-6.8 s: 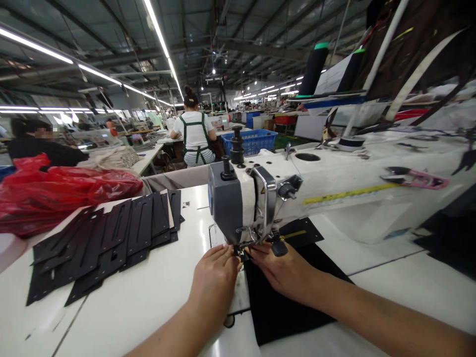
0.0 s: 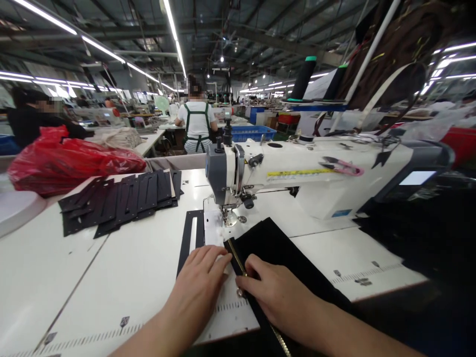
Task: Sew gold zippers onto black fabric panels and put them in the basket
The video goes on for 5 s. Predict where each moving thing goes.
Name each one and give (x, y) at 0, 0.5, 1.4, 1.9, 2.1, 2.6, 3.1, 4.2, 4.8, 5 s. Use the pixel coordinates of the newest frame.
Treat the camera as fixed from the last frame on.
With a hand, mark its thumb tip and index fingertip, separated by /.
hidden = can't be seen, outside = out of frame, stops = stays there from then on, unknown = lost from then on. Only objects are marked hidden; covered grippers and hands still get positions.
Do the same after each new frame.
black fabric panel with gold zipper: (279, 273) (270, 260) (266, 271) (270, 276) (272, 275) (268, 266) (270, 260) stops
black slotted zipper facing strip: (192, 241) (192, 241) (199, 273) (203, 271) (228, 275) (229, 265) (234, 263) (228, 261) (235, 263) (234, 262)
left hand: (221, 274)/(236, 262) (223, 266)/(238, 252) (189, 304)/(204, 272) (189, 252)/(205, 243) (210, 264)/(224, 249) (213, 259)/(227, 245) (221, 258)/(231, 244) (221, 258)/(231, 247) (223, 257)/(232, 244) (224, 255)/(232, 245)
right hand: (254, 288)/(237, 284) (246, 278)/(241, 283) (244, 255)/(231, 239) (245, 256)/(232, 240) (245, 255)/(230, 239) (245, 253)/(230, 235) (244, 251)/(231, 232) (242, 257)/(231, 232) (246, 256)/(231, 232) (248, 260)/(229, 237)

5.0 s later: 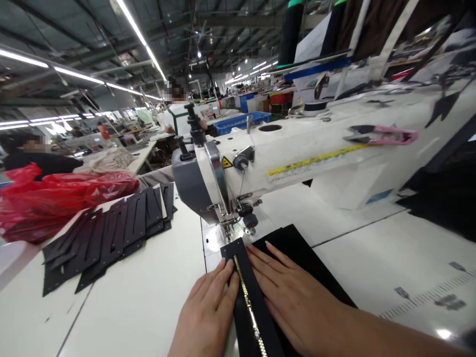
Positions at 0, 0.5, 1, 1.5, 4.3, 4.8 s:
black fabric panel with gold zipper: (297, 293) (287, 266) (279, 249) (279, 245) (281, 254) (275, 247)
black slotted zipper facing strip: (248, 302) (246, 277) (243, 265) (243, 262) (239, 257) (226, 243)
left hand: (231, 299)/(241, 276) (230, 268)/(241, 253) (227, 262)/(238, 246) (228, 262)/(239, 245) (223, 251)/(234, 241) (223, 253)/(233, 243)
right hand: (267, 296)/(234, 268) (259, 269)/(233, 248) (260, 263)/(231, 247) (259, 262)/(231, 246) unknown

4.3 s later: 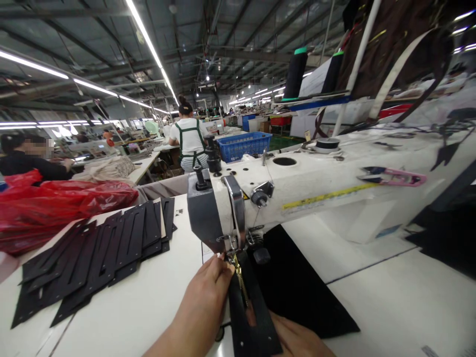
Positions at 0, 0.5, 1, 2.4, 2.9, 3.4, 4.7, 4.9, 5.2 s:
black fabric panel with gold zipper: (292, 293) (287, 284) (286, 289) (290, 286) (290, 290) (289, 294) (281, 260) stops
black slotted zipper facing strip: (245, 293) (232, 274) (249, 301) (257, 301) (250, 305) (245, 296) (243, 273) stops
left hand: (228, 283)/(239, 272) (229, 287)/(241, 276) (228, 295)/(240, 284) (236, 292)/(243, 281) (232, 294)/(242, 280) (240, 322)/(250, 306) (230, 272)/(243, 274) (227, 289)/(242, 280) (232, 297)/(242, 289)

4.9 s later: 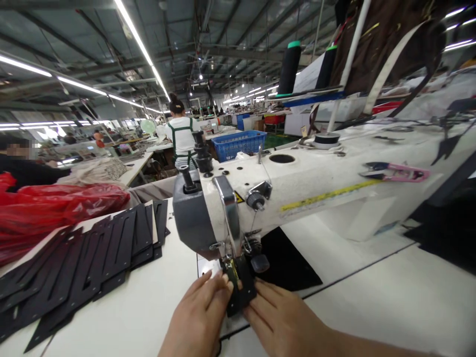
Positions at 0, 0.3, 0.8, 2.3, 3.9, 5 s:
black fabric panel with gold zipper: (281, 263) (279, 263) (276, 253) (271, 248) (290, 282) (301, 312)
black slotted zipper facing strip: (238, 280) (238, 279) (236, 272) (232, 271) (263, 249) (270, 259)
left hand: (223, 299)/(239, 288) (229, 308)/(240, 298) (228, 286)/(236, 277) (227, 278)/(229, 282) (207, 302)/(237, 302) (226, 296)/(233, 286)
right hand: (250, 312)/(236, 308) (254, 314)/(235, 305) (248, 291)/(234, 289) (242, 271)/(235, 275) unknown

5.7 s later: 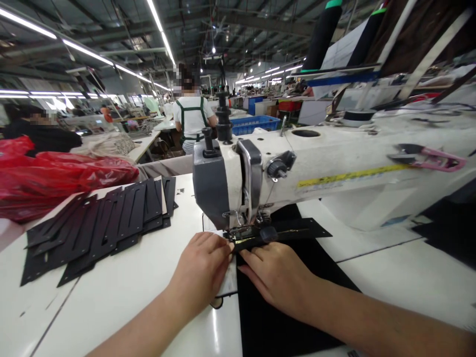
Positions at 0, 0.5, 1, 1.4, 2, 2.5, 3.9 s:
black fabric panel with gold zipper: (294, 288) (288, 284) (287, 280) (287, 281) (284, 274) (287, 282) (290, 324)
black slotted zipper facing strip: (277, 234) (277, 230) (277, 227) (277, 225) (275, 224) (275, 225) hidden
left hand: (229, 254)/(236, 253) (229, 256)/(237, 252) (231, 251)/(235, 251) (228, 248)/(235, 249) (227, 248)/(233, 250) (226, 246)/(232, 249) (256, 321)/(257, 293)
right hand: (246, 269)/(240, 262) (249, 250)/(239, 248) (248, 247)/(238, 249) (247, 245)/(240, 249) (246, 243)/(239, 248) (247, 242)/(240, 247) (296, 265)/(305, 305)

